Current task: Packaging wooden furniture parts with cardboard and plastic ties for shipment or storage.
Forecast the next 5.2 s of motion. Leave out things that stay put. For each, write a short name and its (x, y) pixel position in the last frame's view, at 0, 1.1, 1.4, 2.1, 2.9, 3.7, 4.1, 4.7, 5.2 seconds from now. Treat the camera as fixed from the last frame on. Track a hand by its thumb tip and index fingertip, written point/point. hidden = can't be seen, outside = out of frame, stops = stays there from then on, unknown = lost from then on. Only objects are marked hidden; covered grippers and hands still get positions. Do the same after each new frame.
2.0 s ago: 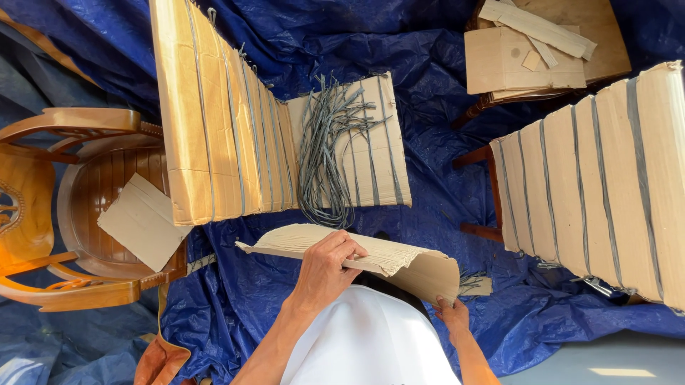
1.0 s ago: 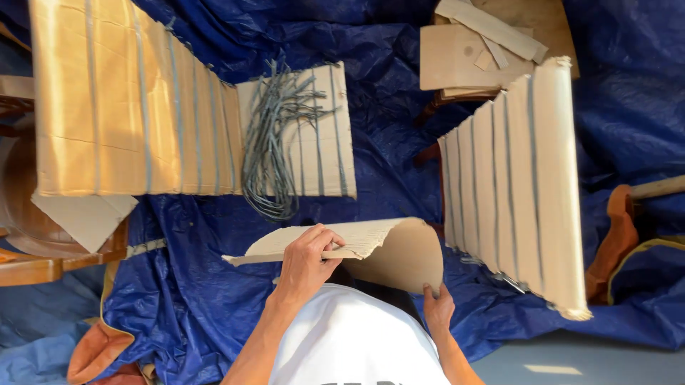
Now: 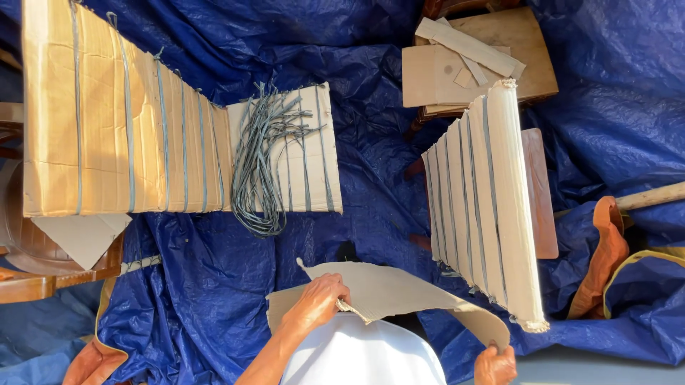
square cardboard sheet: (387, 293) (533, 374) (540, 382) (508, 371) (502, 372) (590, 381) outside outside (524, 147)
left hand: (338, 304)/(344, 302) (451, 364)/(466, 354) (458, 358)/(460, 349) (432, 351)/(425, 331) (416, 363)/(421, 345) (498, 368)/(501, 366) (564, 297)/(567, 294) (622, 96)/(632, 94) (491, 253)/(486, 233)
right hand: (490, 341)/(495, 338) (539, 349)/(545, 349) (542, 350)/(547, 351) (526, 343)/(533, 347) (521, 344)/(527, 347) (569, 361)/(574, 367) (609, 365)/(618, 371) (602, 267)/(604, 267) (525, 223)/(526, 224)

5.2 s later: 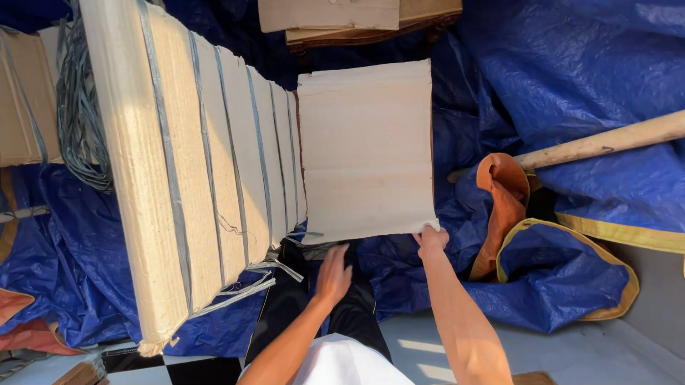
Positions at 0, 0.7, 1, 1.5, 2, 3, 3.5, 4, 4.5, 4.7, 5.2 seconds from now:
square cardboard sheet: (366, 150) (348, 199) stops
left hand: (350, 268)/(346, 244) (300, 297)/(291, 282) (295, 310)/(287, 297) (259, 310)/(256, 298) (209, 324)/(208, 315) (198, 323)/(199, 314) stops
right hand: (426, 223)/(430, 222) (418, 247)/(419, 247) (400, 281)/(399, 280) (321, 261)/(324, 255) (78, 346)/(107, 306) (111, 320)/(149, 272) (108, 324)/(148, 274) (127, 316)/(158, 272) (117, 319)/(153, 274) (113, 319)/(150, 271) (118, 319)/(162, 268)

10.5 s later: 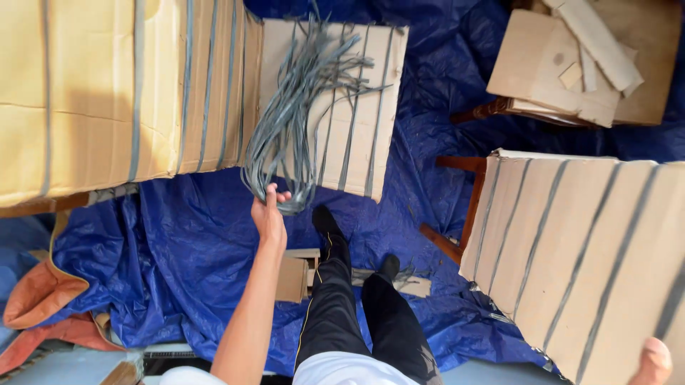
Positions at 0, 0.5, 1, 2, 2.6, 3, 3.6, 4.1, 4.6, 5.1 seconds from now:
bundle of gray plastic ties: (289, 120) outside outside outside outside outside outside outside stops
left hand: (273, 188)/(276, 186) (401, 376)/(411, 380) outside outside (597, 351)/(594, 330) (616, 354)/(608, 337) outside outside outside outside

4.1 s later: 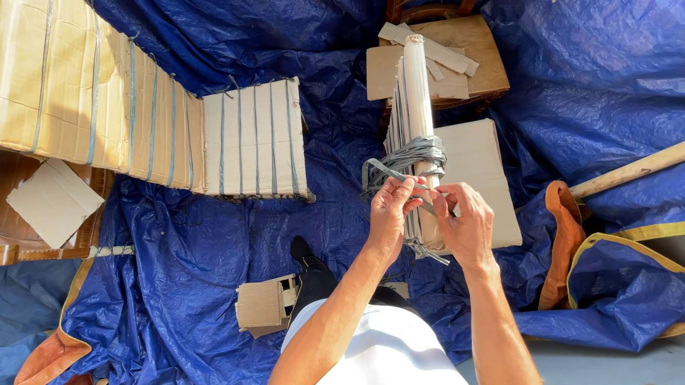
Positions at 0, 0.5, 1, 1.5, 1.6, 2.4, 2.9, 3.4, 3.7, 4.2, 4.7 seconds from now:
single gray plastic tie: (417, 186) (431, 201) (425, 198) (444, 177) (446, 182) (390, 243) (371, 357) (377, 292) (388, 252) (366, 247) (366, 244)
left hand: (408, 181)/(415, 183) (418, 191)/(421, 183) (418, 200)/(420, 192) (412, 198)/(408, 182) (413, 192)/(410, 182) (414, 180)/(414, 171) (411, 180)/(411, 170) (395, 192)/(389, 181) (377, 222)/(375, 209) (362, 248)/(366, 221) (347, 237)/(363, 224)
right hand: (432, 192)/(439, 190) (439, 212)/(450, 205) (434, 202)/(442, 201) (463, 180)/(469, 181) (454, 188)/(462, 184) (407, 279)/(394, 276) (390, 363)/(374, 364) (392, 301)/(382, 306) (402, 266)/(393, 269) (383, 265)/(377, 267) (380, 260)/(374, 263)

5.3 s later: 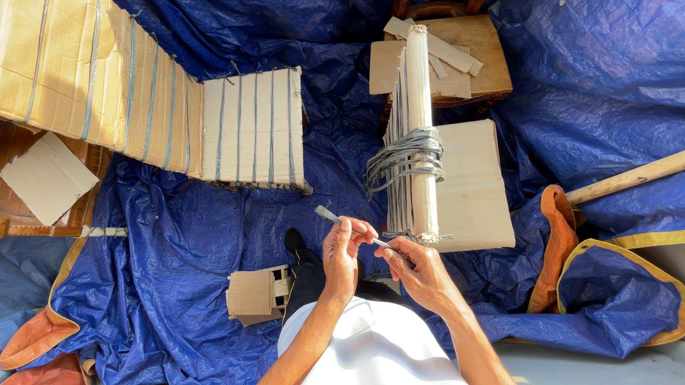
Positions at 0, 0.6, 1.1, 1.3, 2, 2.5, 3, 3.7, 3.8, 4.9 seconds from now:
single gray plastic tie: (372, 240) (360, 239) (387, 231) (397, 227) (389, 210) (330, 182) (395, 200) (369, 206) (358, 207) (171, 149)
left hand: (344, 222)/(362, 232) (349, 222)/(368, 238) (390, 245)/(399, 246) (400, 252)/(401, 262) (380, 227)/(391, 221) (323, 142)/(349, 148) (412, 199)/(434, 215) (377, 200)/(401, 210) (365, 201)/(388, 211) (182, 144)/(203, 153)
right hand: (384, 253)/(378, 256) (380, 256)/(377, 255) (393, 241)/(378, 236) (399, 238)/(384, 240) (399, 217)/(386, 224) (381, 255)/(377, 262) (437, 267)/(432, 265) (421, 267)/(413, 266) (404, 259)/(397, 256) (199, 160)/(207, 170)

